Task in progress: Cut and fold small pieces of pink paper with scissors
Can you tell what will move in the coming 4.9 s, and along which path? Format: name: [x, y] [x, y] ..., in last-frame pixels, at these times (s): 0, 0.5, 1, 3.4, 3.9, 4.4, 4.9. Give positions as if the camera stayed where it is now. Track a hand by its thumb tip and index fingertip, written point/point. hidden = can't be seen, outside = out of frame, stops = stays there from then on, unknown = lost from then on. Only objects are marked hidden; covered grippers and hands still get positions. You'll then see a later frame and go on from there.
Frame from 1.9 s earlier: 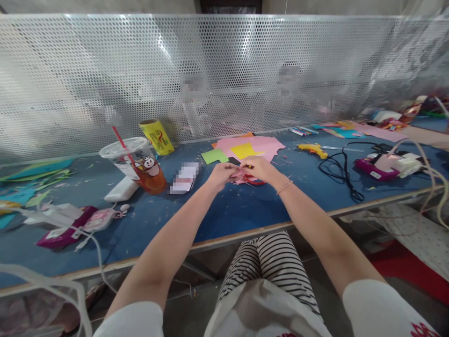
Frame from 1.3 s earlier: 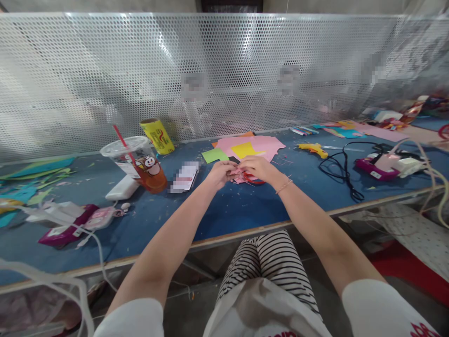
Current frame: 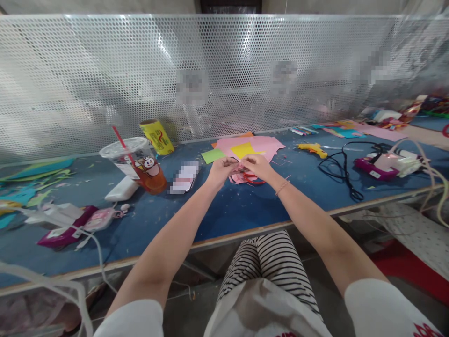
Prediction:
red and yellow handled scissors: [253, 180] [253, 180] [253, 180] [267, 167] [278, 166] stops
rectangular pink paper sheet: [239, 177] [239, 177] [239, 177] [249, 175] [247, 176] [241, 177] [245, 159]
left hand: [240, 165]/[237, 163] [241, 167]/[239, 168] [238, 166]/[236, 169] [251, 182]/[246, 178] [245, 180]/[244, 174] [231, 177]/[233, 175] [228, 175]/[230, 165]
right hand: [241, 162]/[240, 166] [241, 163]/[241, 168] [238, 165]/[240, 168] [260, 165]/[266, 160] [247, 175]/[251, 161] [246, 177]/[242, 170] [253, 160]/[250, 147]

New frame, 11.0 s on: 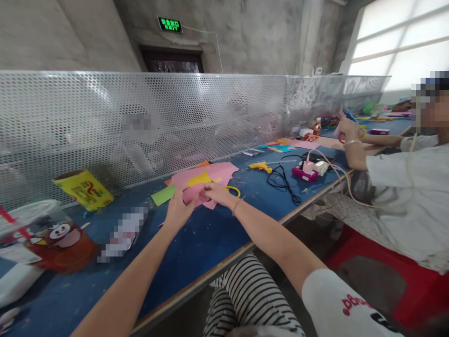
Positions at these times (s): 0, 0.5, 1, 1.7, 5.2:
left hand: [195, 198]/[189, 188] [193, 197]/[191, 191] [198, 201]/[191, 190] [195, 198]/[189, 191] [199, 202]/[199, 200]

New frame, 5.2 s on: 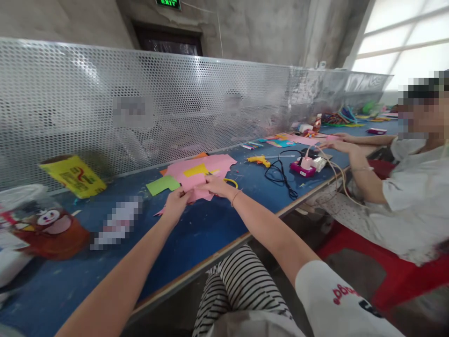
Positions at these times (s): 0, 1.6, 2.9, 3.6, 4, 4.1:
right hand: [196, 190]/[202, 189] [198, 188]/[205, 186] [204, 187]/[196, 186] [199, 189]/[196, 182] stops

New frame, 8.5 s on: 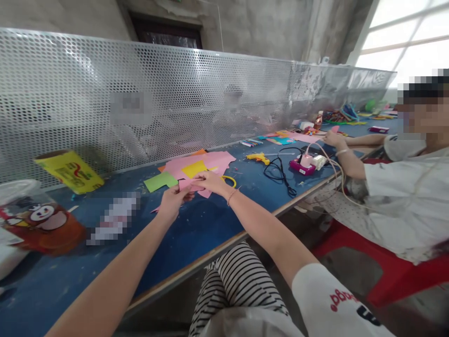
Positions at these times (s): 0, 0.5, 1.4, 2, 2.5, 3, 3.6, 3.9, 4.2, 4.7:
rectangular pink paper sheet: [187, 185] [191, 189] [186, 189] [191, 185] [195, 183] stops
left hand: [193, 188]/[192, 188] [198, 191]/[196, 191] [182, 185]/[183, 189] [192, 187]/[191, 189] [195, 189]/[192, 189] [195, 190]/[193, 191] [192, 188]/[193, 192] [196, 190]/[195, 191] [197, 191]/[196, 193] [201, 193]/[198, 196]
right hand: [192, 184]/[193, 183] [192, 184]/[194, 186] [206, 173]/[207, 175] [194, 182]/[199, 184] [198, 183]/[202, 184] [197, 181]/[202, 183] [197, 180]/[204, 183] [197, 180]/[203, 183] [197, 179]/[202, 183] [193, 183]/[195, 181]

